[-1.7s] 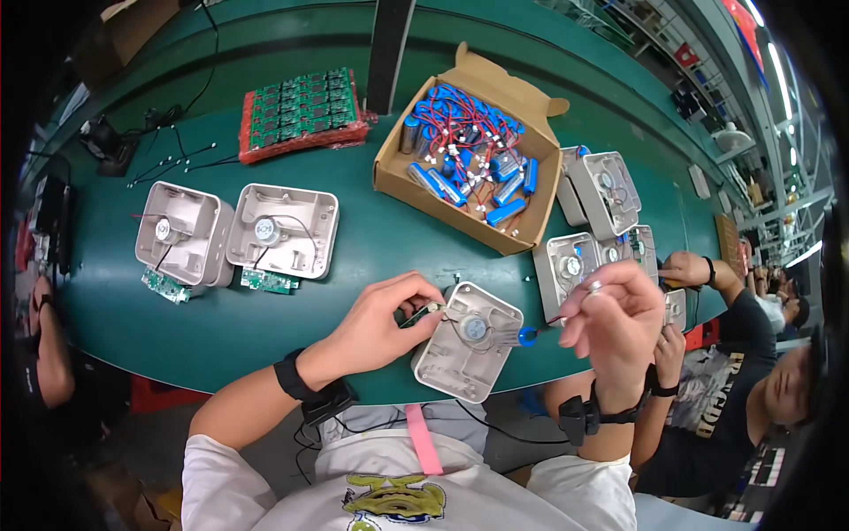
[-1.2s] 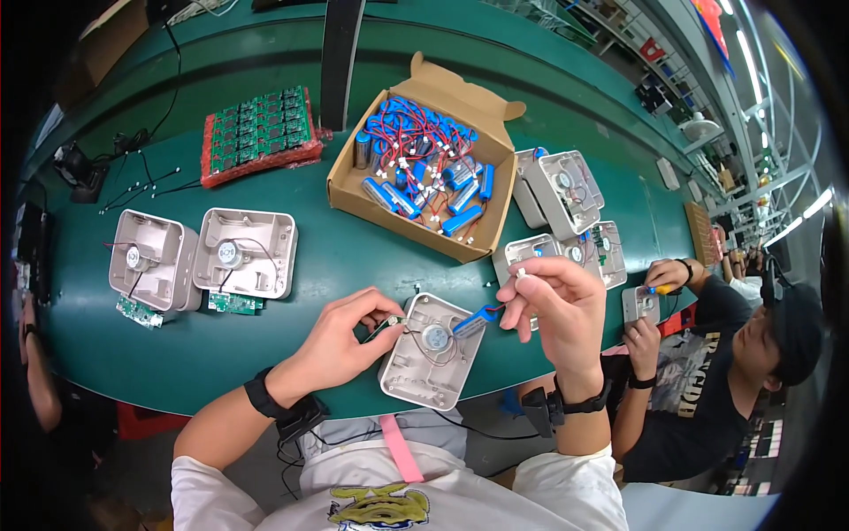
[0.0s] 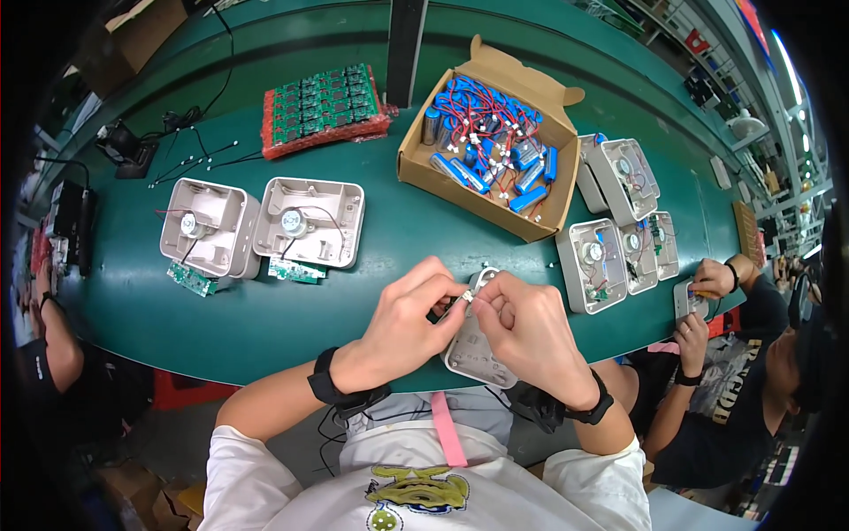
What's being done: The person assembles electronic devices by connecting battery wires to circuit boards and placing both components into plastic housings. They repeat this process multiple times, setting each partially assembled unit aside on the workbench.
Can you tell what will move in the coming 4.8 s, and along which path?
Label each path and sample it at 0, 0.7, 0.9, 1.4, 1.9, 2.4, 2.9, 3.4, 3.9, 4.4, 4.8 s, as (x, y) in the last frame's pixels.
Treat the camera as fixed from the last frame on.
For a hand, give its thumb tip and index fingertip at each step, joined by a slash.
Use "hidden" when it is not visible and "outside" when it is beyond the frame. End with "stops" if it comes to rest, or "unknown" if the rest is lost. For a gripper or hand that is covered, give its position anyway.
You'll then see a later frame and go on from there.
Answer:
white plastic housing with speaker: (480, 339) (480, 339) (480, 339) (480, 339) (480, 339) (480, 339) (480, 339) (480, 339) (480, 339) (482, 307) (515, 297)
small green circuit board: (451, 304) hidden hidden hidden hidden hidden hidden (445, 303) (479, 354) (494, 359) hidden
blue battery with wires: hidden hidden hidden hidden hidden (535, 286) (529, 302) (521, 303) (495, 322) (501, 316) hidden
left hand: (461, 304)/(463, 291) (484, 273)/(477, 267) (481, 265)/(476, 259) (494, 266)/(473, 260) (485, 263)/(468, 261) (487, 271)/(479, 260) (461, 301)/(468, 287) (452, 314)/(462, 304) (426, 298)/(429, 301) (454, 325)/(454, 330) (453, 308)/(454, 297)
right hand: (480, 303)/(487, 304) (485, 277)/(496, 273) (479, 271)/(492, 265) (486, 274)/(489, 262) (517, 261)/(514, 252) (542, 221)/(549, 180) (542, 324)/(544, 285) (524, 316)/(524, 291) (485, 350)/(510, 305) (438, 368)/(491, 309) (486, 339)/(521, 295)

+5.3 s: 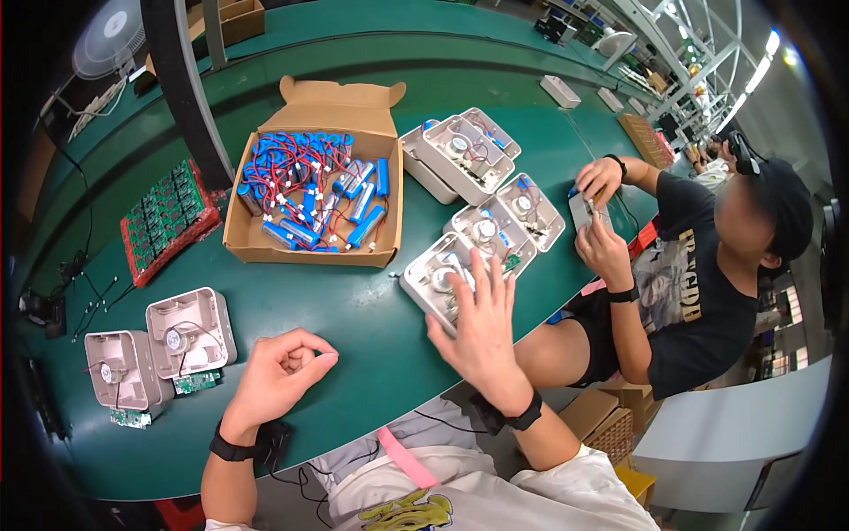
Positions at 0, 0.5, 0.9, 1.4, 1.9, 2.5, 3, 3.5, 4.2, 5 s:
white plastic housing with speaker: (448, 281) (475, 248) stops
white plastic housing with speaker: (191, 333) (191, 333) (187, 338) (339, 339) (385, 347) stops
white plastic housing with speaker: (118, 369) (118, 369) (137, 354) (185, 316) (186, 332) stops
white plastic housing with speaker: (154, 378) (154, 378) (176, 364) (229, 334) (232, 341) stops
small green circuit board: (198, 382) (198, 382) (200, 382) (307, 380) (314, 379) (327, 338) (335, 336) (344, 336) (350, 339) (338, 343)
small green circuit board: (130, 418) (130, 418) (151, 400) (200, 367) (195, 385) stops
left hand: (329, 361)/(327, 360) (280, 398)/(280, 392) (114, 376)/(106, 359) (170, 343)/(164, 326) (286, 407)/(264, 383) (330, 346)/(323, 339) (344, 343)/(337, 331) (352, 346)/(344, 334) (353, 350)/(348, 333) (343, 350)/(337, 334)
right hand: (436, 318)/(454, 273) (475, 276)/(491, 226) (229, 367)/(183, 316) (363, 385)/(352, 333) (383, 362)/(374, 360) (396, 310)/(388, 304) (400, 310)/(397, 304) (378, 345)/(380, 340) (371, 333)/(377, 330) (370, 302)/(367, 292)

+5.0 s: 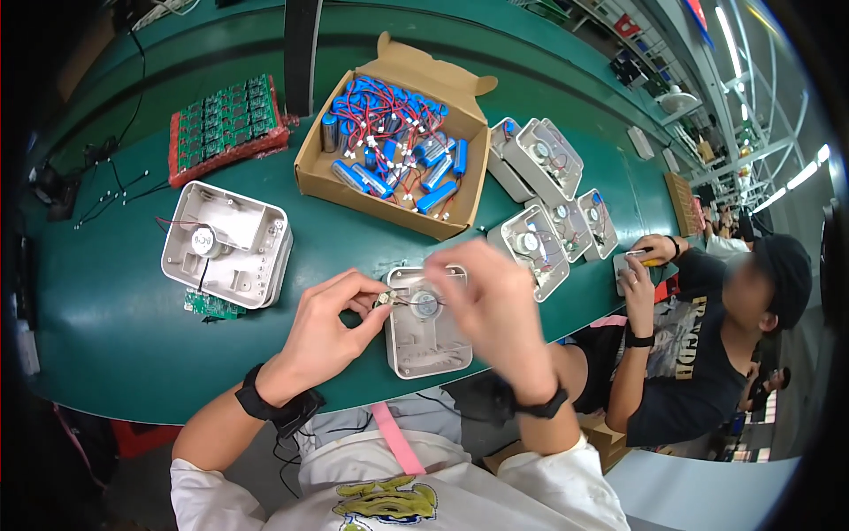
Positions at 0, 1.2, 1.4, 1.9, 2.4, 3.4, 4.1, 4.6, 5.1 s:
small green circuit board: (381, 301) (357, 294) (374, 299) (374, 297) (377, 301) hidden (386, 310) stops
blue battery with wires: hidden (459, 200) (475, 198) (516, 218) (454, 185) (457, 194) (457, 191) (449, 192) (493, 203)
left hand: (383, 310)/(383, 292) (363, 305)/(361, 286) (376, 308)/(374, 288) (377, 310)/(376, 291) (378, 311)/(378, 292) (425, 223)/(431, 196) (443, 179)/(440, 183) (434, 181)/(430, 178) (433, 186)/(442, 157)
right hand: (434, 268)/(436, 258) (501, 148)/(492, 135) (508, 157)/(501, 144) (553, 135)/(543, 118) (510, 107)/(499, 100) (494, 133)/(484, 126) (474, 135)/(467, 132) (462, 149)/(463, 143) (548, 148)/(542, 137)

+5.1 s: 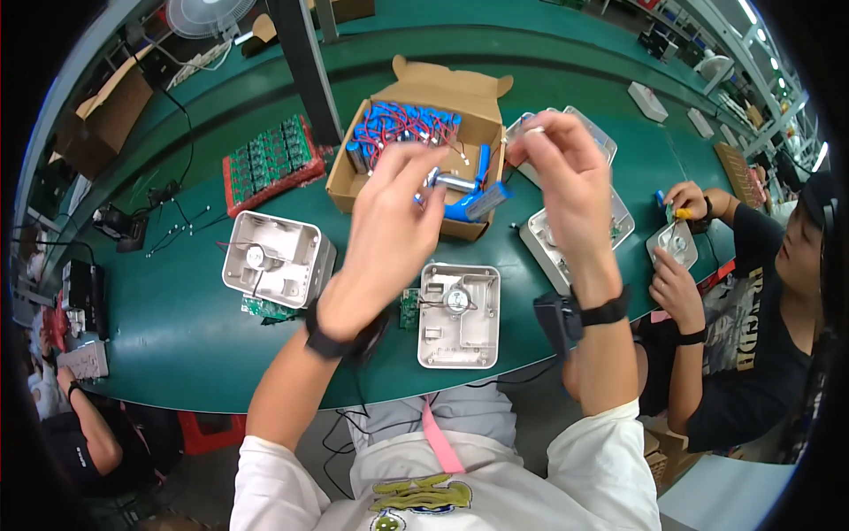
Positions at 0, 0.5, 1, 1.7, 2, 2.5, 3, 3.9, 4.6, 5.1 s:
white plastic housing with speaker: (459, 316) (459, 316) (459, 316) (459, 316) (459, 316) (459, 316) (459, 316) (453, 319) (528, 281) (552, 249)
small green circuit board: (409, 308) (410, 298) (417, 291) (420, 291) (423, 293) (423, 296) (416, 293) (460, 353) (522, 307) (556, 279)
blue battery with wires: (487, 200) (483, 317) (483, 310) (482, 304) (479, 306) (486, 298) (492, 289) (472, 288) (526, 250) (547, 216)
left hand: (436, 194)/(438, 167) (415, 311)/(412, 295) (419, 301)/(417, 288) (421, 297)/(421, 285) (422, 298)/(422, 286) (422, 301)/(423, 290) (417, 299)/(418, 289) (441, 347)/(435, 342) (602, 405)/(652, 392) unknown
right hand: (525, 135)/(521, 126) (522, 248)/(515, 235) (467, 291)/(459, 274) (441, 297)/(449, 290) (441, 299)/(450, 296) (440, 298)/(445, 297) (477, 301)/(478, 280) (446, 380)/(484, 331) (518, 320)/(541, 286) (554, 279)/(576, 249)

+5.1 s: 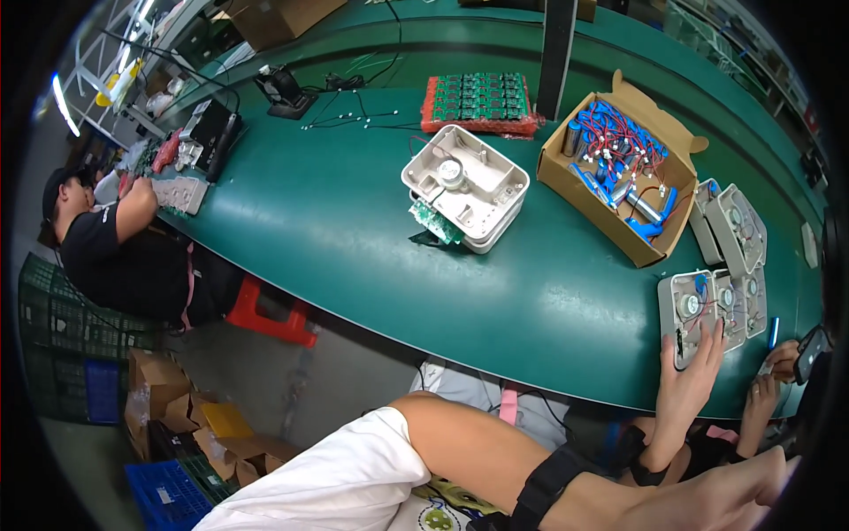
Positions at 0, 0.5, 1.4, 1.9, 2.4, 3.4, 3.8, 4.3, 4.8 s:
white plastic housing with speaker: (464, 181) (464, 181) (403, 181) (511, 252) (546, 351) (572, 331) stops
small green circuit board: (435, 222) (435, 222) hidden hidden hidden (524, 301) (552, 291) (548, 293) (552, 298)
right hand: (676, 345)/(706, 328) (613, 349)/(632, 326) (552, 326)/(566, 310) (564, 323)/(578, 310) (566, 299)/(572, 287) (633, 308)/(628, 299) (588, 341)/(587, 339) (634, 323)/(640, 313) (586, 311)/(588, 305)

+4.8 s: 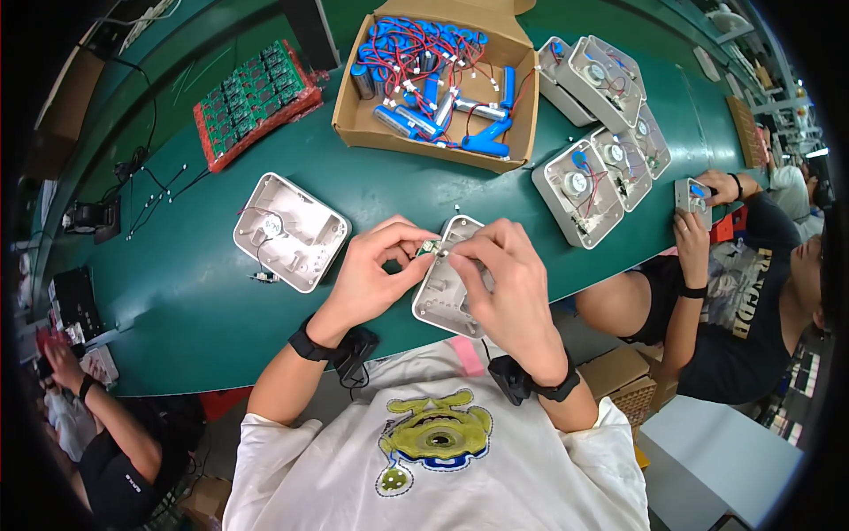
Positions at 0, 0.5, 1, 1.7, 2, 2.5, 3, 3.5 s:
blue battery with wires: (444, 109) (444, 109) (444, 109) (444, 109) (444, 109) (489, 171) (525, 273) (505, 261)
right hand: (466, 256)/(465, 250) (456, 255)/(457, 249) (454, 252)/(457, 248) (517, 167)/(516, 150) (476, 124)/(468, 113) (549, 140)/(549, 133) (560, 254)/(560, 248) (530, 239)/(513, 236)

